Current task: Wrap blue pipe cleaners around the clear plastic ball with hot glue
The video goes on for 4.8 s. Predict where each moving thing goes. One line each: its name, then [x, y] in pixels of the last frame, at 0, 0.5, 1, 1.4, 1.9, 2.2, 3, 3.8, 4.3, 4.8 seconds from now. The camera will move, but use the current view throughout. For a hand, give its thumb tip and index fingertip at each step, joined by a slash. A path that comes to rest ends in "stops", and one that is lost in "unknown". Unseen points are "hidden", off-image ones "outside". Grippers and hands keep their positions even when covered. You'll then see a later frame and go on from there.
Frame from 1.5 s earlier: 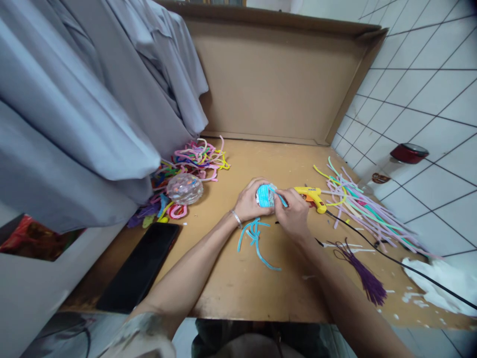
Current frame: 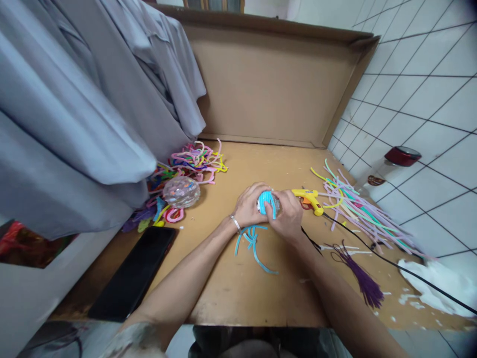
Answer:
blue pipe cleaner: [273, 205] [280, 206] [280, 206] [262, 199] [265, 206] [267, 208] [271, 209] [270, 209] [272, 210] [274, 212]
left hand: [271, 213]/[272, 192] [275, 213]/[274, 194] [275, 214]/[273, 193] [271, 207]/[263, 186] [272, 221]/[269, 194] [275, 222]/[272, 196] [276, 222]/[274, 195] [276, 221]/[273, 195] [277, 221]/[275, 195] [278, 224]/[277, 196]
right hand: [269, 202]/[270, 195] [276, 200]/[274, 204] [275, 199]/[273, 205] [300, 192]/[297, 184] [281, 187]/[267, 190] [281, 190]/[267, 191] [284, 191]/[270, 193] [287, 191]/[274, 193] [276, 197]/[274, 194] [276, 197]/[278, 195]

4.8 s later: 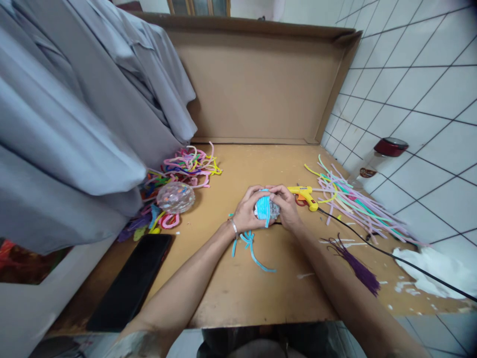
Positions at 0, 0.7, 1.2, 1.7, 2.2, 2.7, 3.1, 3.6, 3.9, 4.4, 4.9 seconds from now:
clear plastic ball partly wrapped in blue pipe cleaners: [267, 209] [267, 209] [268, 206] [268, 207] [267, 206] [262, 202] [258, 200] [257, 200] [258, 201] stops
yellow hot glue gun: [304, 194] [304, 194] [304, 194] [304, 194] [304, 194] [304, 194] [300, 190] [298, 176] [289, 177] stops
blue pipe cleaner: [268, 211] [267, 212] [272, 213] [274, 214] [273, 212] [266, 207] [259, 200] stops
left hand: [273, 222]/[270, 195] [273, 223]/[271, 193] [272, 223]/[274, 200] [271, 221]/[274, 200] [271, 220]/[273, 197] [270, 215]/[265, 192] [267, 210]/[259, 187] [261, 205]/[254, 184] [261, 206]/[256, 186] [264, 209]/[259, 187] [264, 210]/[259, 187]
right hand: [270, 196]/[271, 193] [269, 196]/[271, 194] [278, 187]/[270, 188] [275, 187]/[261, 193] [275, 190]/[260, 191] [281, 186]/[277, 179] [296, 194]/[309, 194] [296, 183]/[306, 179] [287, 185]/[295, 181] stops

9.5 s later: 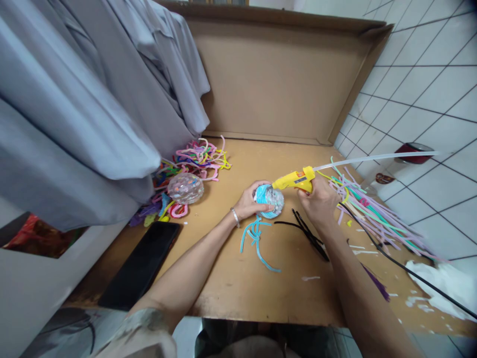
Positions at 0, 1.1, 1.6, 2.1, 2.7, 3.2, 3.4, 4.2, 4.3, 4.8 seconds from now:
yellow hot glue gun: [297, 179] [298, 179] [299, 178] [298, 179] [299, 179] [304, 186] [307, 190] stops
right hand: [302, 189]/[304, 185] [303, 188]/[305, 185] [304, 188]/[305, 186] [304, 188]/[304, 185] [300, 188]/[302, 187] [302, 191]/[311, 191] [304, 194]/[315, 195] [276, 202]/[268, 200] [279, 200]/[271, 198] [275, 202]/[269, 202]

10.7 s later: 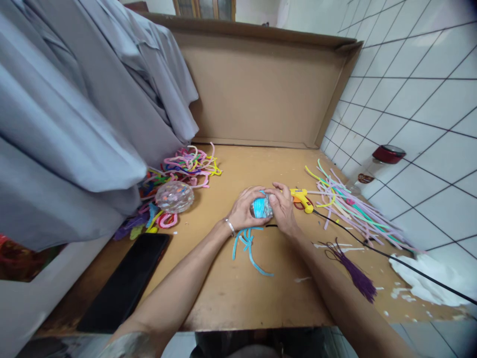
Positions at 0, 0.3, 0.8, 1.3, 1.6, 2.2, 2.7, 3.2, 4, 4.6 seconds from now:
right hand: [272, 197]/[264, 193] [274, 195]/[264, 191] [275, 193]/[261, 192] [276, 190]/[262, 190] stops

